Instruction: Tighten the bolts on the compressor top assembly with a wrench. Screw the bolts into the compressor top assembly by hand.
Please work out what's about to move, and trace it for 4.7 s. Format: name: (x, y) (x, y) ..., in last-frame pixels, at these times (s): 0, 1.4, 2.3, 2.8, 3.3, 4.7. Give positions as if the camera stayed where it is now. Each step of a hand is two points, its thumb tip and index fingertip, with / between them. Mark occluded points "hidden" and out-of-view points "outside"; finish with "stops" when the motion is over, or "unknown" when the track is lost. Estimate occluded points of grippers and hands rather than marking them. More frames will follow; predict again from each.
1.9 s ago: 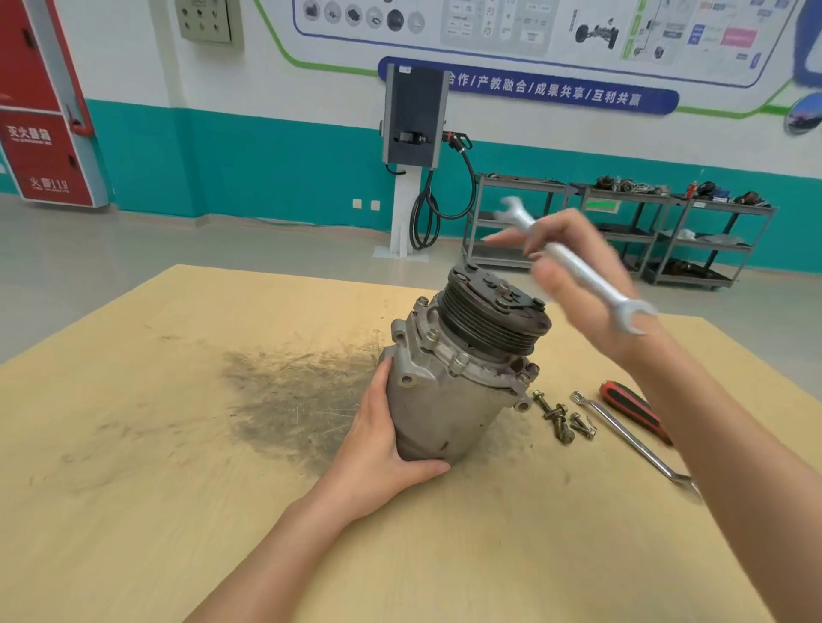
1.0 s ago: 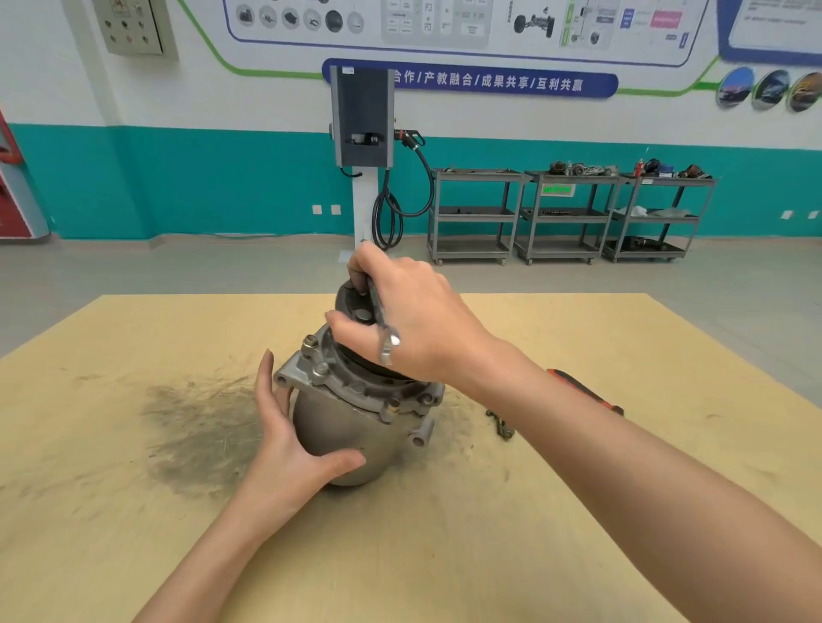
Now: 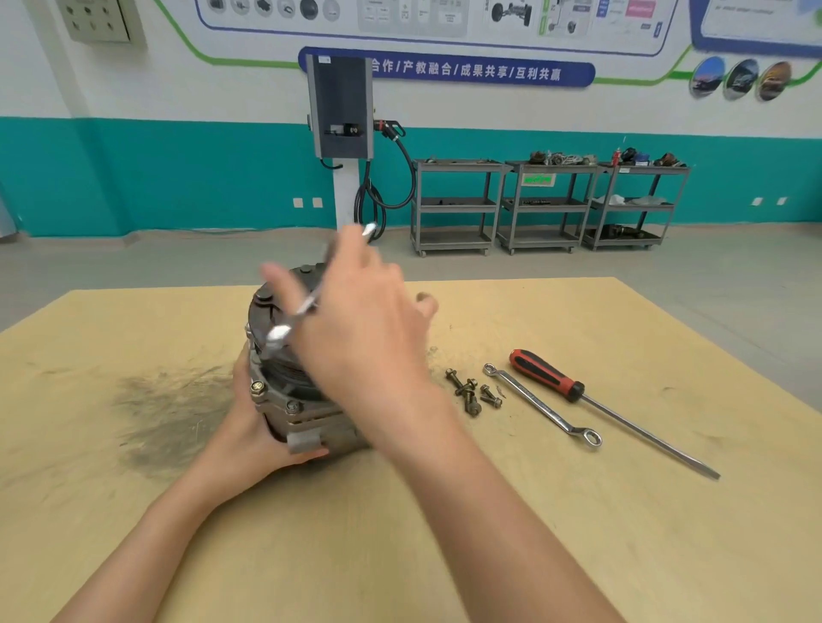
metal compressor with black pulley: (308, 372) (318, 361) (329, 359) stops
silver open-end wrench: (317, 293) (430, 431) stops
short brass-coloured hex bolt: (487, 392) (488, 394) (457, 361) (376, 348) (371, 360) (371, 361)
left hand: (330, 443)/(291, 375) (314, 452)/(283, 376) (321, 444)/(281, 368) (323, 441)/(279, 358) (320, 443)/(281, 365) (313, 446)/(279, 367)
right hand: (264, 257)/(326, 258) (496, 396)/(494, 382) (465, 362)/(459, 359) (380, 356)/(374, 327) (373, 365)/(377, 343) (376, 361)/(366, 340)

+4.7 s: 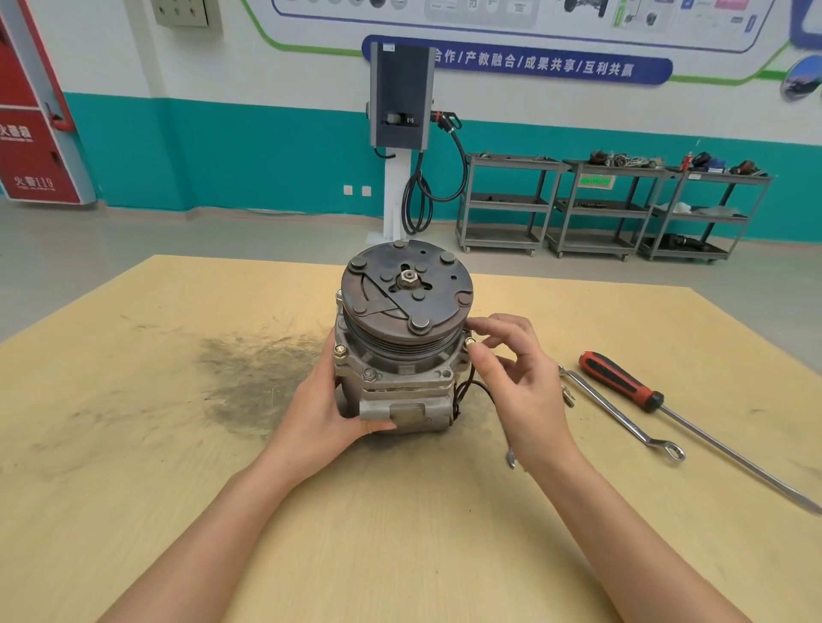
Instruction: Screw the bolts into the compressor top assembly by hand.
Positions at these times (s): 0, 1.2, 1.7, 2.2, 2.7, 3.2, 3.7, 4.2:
right hand: (468, 344)/(461, 322) (468, 344)/(468, 338) (457, 347)/(473, 344) (455, 345)/(469, 346) (463, 347)/(466, 344) (466, 349)/(468, 337) (467, 348)/(461, 331) (471, 347)/(459, 333)

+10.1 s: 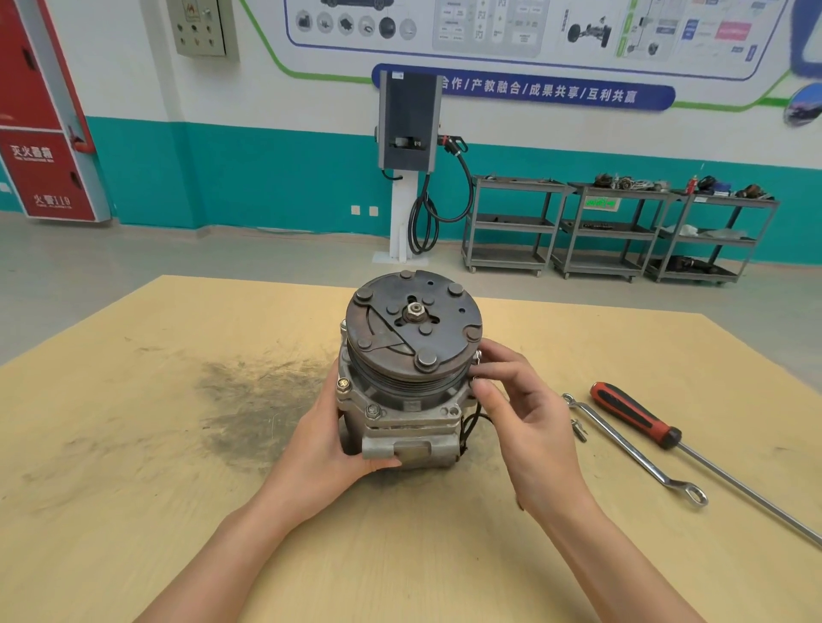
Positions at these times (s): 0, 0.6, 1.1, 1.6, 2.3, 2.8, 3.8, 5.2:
short brass-coloured hex bolt: (579, 430) (579, 430) (579, 430) (579, 430) (579, 430) (579, 430) (571, 378) (457, 405)
right hand: (471, 383)/(466, 378) (471, 381)/(475, 377) (466, 382)/(480, 380) (471, 383)/(482, 381) (476, 384)/(468, 375) (557, 354)/(554, 344) (562, 371)/(567, 368) (464, 406)/(450, 393)

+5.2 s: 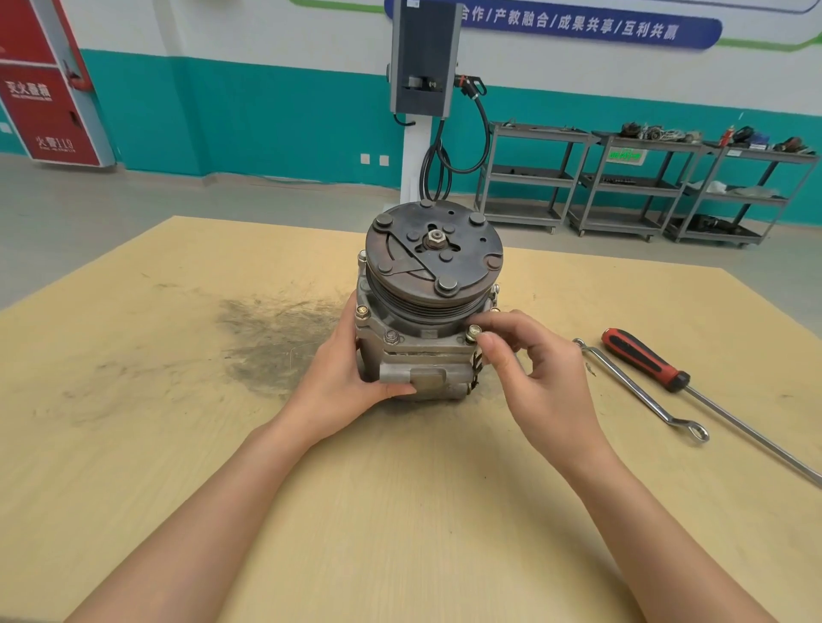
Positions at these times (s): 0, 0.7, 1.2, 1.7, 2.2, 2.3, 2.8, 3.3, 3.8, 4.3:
right hand: (480, 336)/(467, 323) (456, 335)/(480, 329) (464, 340)/(461, 325) (465, 334)/(464, 331) (453, 334)/(477, 341) (450, 338)/(470, 335) (471, 333)/(465, 328) (460, 335)/(469, 332) (454, 334)/(476, 335) (462, 339)/(468, 327)

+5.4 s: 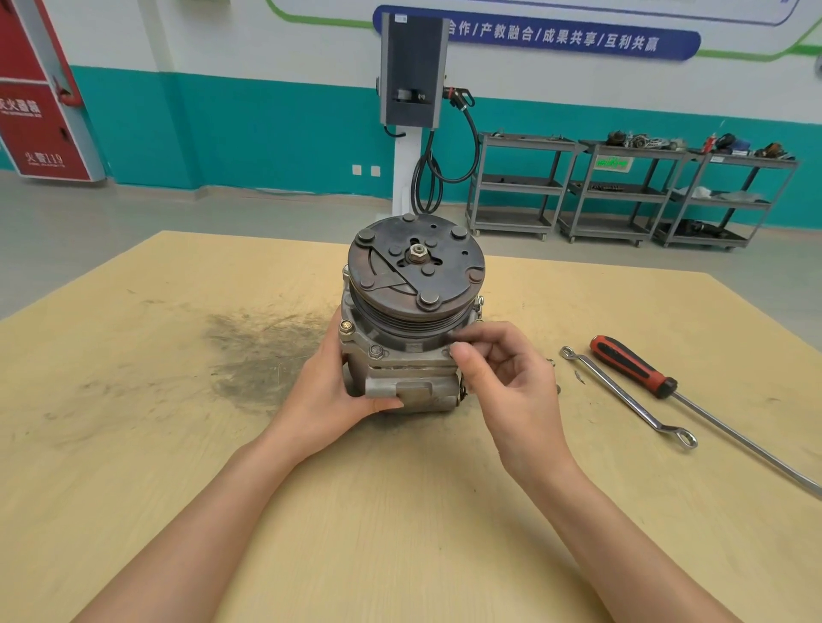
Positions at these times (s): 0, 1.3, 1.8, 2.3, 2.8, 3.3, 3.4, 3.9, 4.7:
right hand: (447, 348)/(453, 341) (454, 345)/(448, 344) (454, 347)/(455, 348) (448, 348)/(457, 351) (448, 348)/(464, 350) (450, 347)/(457, 347) (457, 349)/(447, 345) (451, 348)/(460, 353) (498, 316)/(500, 330)

